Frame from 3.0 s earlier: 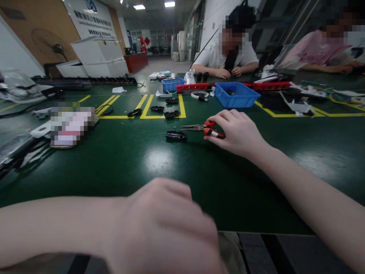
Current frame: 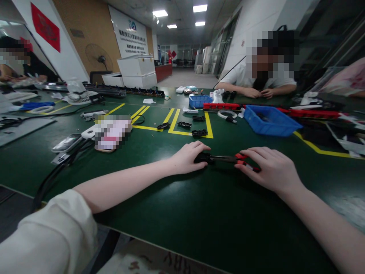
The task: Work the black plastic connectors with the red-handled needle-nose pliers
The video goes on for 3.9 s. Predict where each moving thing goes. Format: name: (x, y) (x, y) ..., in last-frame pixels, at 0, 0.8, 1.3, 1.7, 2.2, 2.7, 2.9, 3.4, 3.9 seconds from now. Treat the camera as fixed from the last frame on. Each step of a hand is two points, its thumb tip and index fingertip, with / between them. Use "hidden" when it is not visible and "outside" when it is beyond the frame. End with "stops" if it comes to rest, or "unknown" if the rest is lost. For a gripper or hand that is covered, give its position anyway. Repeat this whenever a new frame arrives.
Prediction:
red-handled needle-nose pliers: (237, 159) (235, 161) (234, 162) (233, 162) (231, 164) stops
left hand: (206, 164)/(211, 151) (207, 166)/(209, 163) (206, 165)/(207, 162) (207, 166)/(210, 158) (210, 169)/(214, 156) (212, 171)/(214, 154) (213, 170)/(212, 157) stops
right hand: (237, 163)/(240, 155) (241, 159)/(240, 156) (238, 161)/(239, 160) (238, 162)/(239, 160) (235, 161)/(235, 162) (236, 161)/(234, 163) (232, 167)/(234, 163) (231, 174)/(234, 165) (229, 171)/(232, 160)

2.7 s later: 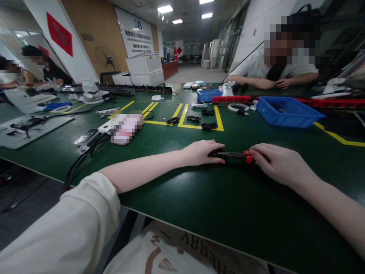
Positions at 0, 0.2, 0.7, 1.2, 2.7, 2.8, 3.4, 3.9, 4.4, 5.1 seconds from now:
left hand: (224, 162)/(226, 146) (226, 161)/(224, 149) (225, 163)/(225, 149) (224, 163)/(225, 152) (224, 163)/(218, 156) (224, 162)/(218, 156) (224, 161)/(218, 155) (222, 164)/(222, 152) (223, 160)/(229, 144) (224, 162)/(231, 152)
right hand: (250, 152)/(248, 155) (246, 157)/(247, 155) (245, 165)/(248, 156) (242, 162)/(246, 152) (246, 161)/(251, 153) stops

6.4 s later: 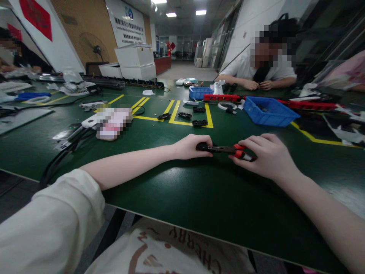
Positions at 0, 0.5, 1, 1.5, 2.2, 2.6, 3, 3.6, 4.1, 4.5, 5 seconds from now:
left hand: (212, 157)/(209, 150) (212, 157)/(214, 143) (213, 159)/(212, 149) (214, 159)/(213, 149) (213, 160)/(212, 150) (212, 159)/(212, 150) (214, 159)/(213, 149) stops

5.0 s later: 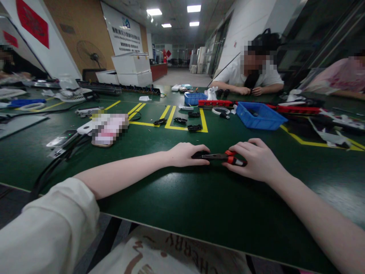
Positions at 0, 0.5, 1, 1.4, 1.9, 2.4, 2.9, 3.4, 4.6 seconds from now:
red-handled needle-nose pliers: (226, 158) (228, 155) (228, 154) (227, 156) (226, 158) (227, 157) (227, 157) (226, 156) (233, 153)
right hand: (225, 162)/(228, 153) (227, 160)/(230, 151) (227, 159)/(231, 150) (226, 161)/(230, 152) (225, 163)/(229, 155) (226, 162)/(229, 155) (226, 161)/(228, 155) (226, 162)/(227, 155) (231, 157)/(232, 148)

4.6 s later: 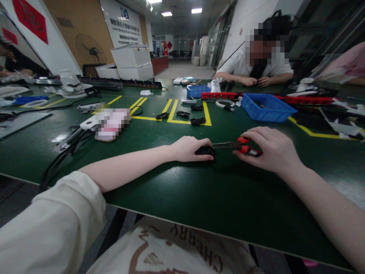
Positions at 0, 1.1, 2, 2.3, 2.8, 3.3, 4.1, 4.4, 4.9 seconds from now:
red-handled needle-nose pliers: (238, 145) (234, 146) (233, 151) (232, 150) (231, 150) (231, 149) (231, 151) stops
right hand: (236, 149)/(237, 140) (233, 150)/(232, 137) (232, 153)/(233, 142) (231, 153)/(235, 141) (231, 153)/(234, 142) (231, 152)/(233, 141) (232, 154)/(232, 143) (232, 154)/(233, 143) (231, 156)/(232, 146)

